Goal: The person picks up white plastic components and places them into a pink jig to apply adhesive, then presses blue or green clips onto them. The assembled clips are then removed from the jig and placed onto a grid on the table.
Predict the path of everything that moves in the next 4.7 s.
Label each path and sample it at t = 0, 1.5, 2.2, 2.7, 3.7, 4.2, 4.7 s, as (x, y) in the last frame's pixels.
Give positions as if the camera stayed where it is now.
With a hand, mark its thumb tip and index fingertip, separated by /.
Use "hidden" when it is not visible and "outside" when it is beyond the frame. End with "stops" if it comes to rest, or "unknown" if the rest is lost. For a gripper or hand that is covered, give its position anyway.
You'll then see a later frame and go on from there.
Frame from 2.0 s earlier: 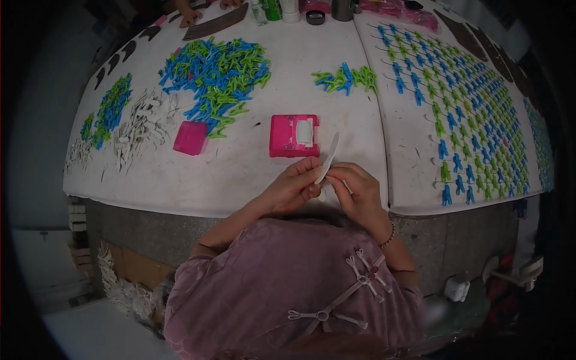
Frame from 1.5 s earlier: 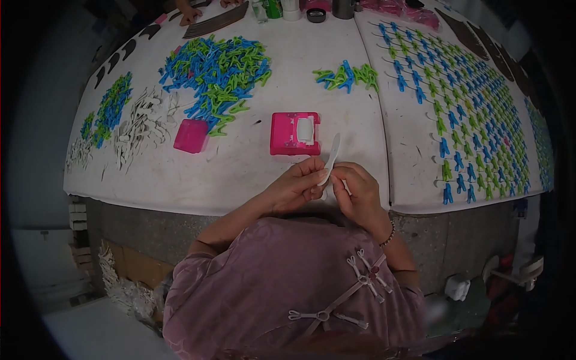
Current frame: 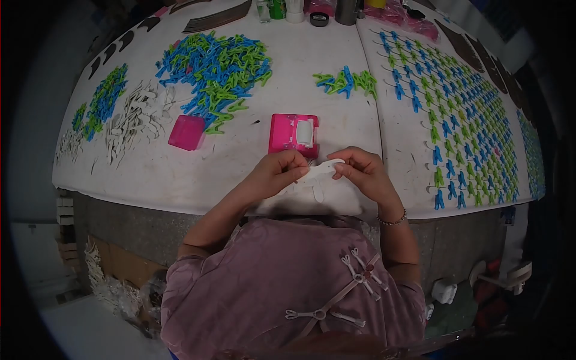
white curved strip: (320, 168) (292, 124) (302, 128) (314, 120) (295, 125) (310, 131) (322, 126)
left hand: (305, 170)/(302, 172) (279, 118)/(279, 116) (288, 128)/(286, 124) (305, 130)/(303, 127) (284, 129)/(283, 118) (294, 133)/(294, 123) (313, 134)/(314, 124)
right hand: (339, 161)/(331, 157) (305, 128)/(302, 122) (322, 133)/(317, 126) (320, 120)/(317, 105) (309, 132)/(306, 121) (321, 136)/(317, 123) (336, 127)/(330, 112)

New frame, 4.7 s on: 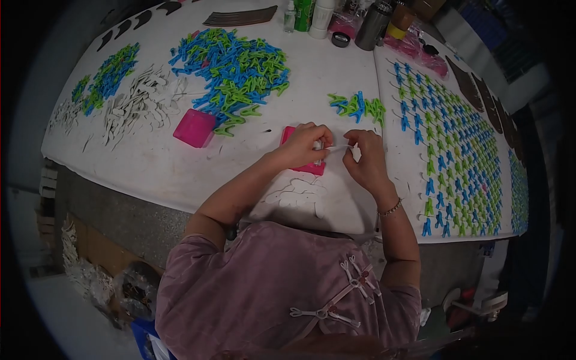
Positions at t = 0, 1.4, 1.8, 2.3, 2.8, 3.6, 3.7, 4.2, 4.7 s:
white curved strip: (337, 148) (311, 150) (312, 145) (320, 130) (330, 130) (329, 130) (327, 129) (332, 147) (332, 159)
green plastic clip: hidden (342, 158) (345, 158) (356, 158) (356, 157) (356, 157) (358, 158) (354, 156) (348, 159)
left hand: (325, 153)/(328, 144) (307, 155)/(307, 140) (311, 146)/(312, 137) (315, 137)/(312, 126) (324, 138)/(322, 128) (322, 135)/(321, 127) (323, 131)/(322, 123) (328, 149)/(327, 137) (328, 157)/(328, 144)
right hand: (350, 151)/(348, 137) (351, 171)/(353, 159) (354, 171)/(356, 160) (356, 169)/(362, 162) (356, 168)/(362, 160) (356, 168)/(363, 160) (359, 169)/(365, 160) (362, 168)/(364, 158) (354, 172)/(357, 158)

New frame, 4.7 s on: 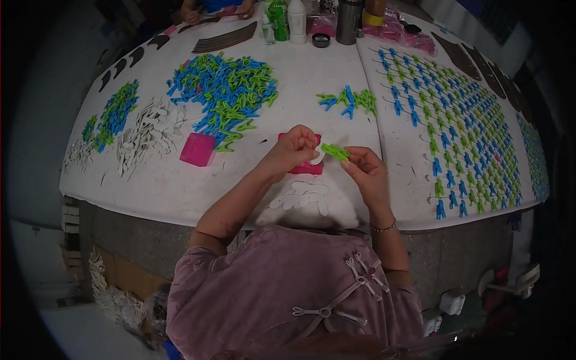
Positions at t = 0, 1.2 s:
white curved strip: (320, 155) (409, 130)
green plastic clip: (335, 152) (418, 136)
left hand: (316, 154)/(314, 141) (262, 132)/(261, 129)
right hand: (343, 163)/(344, 150) (422, 138)/(416, 139)

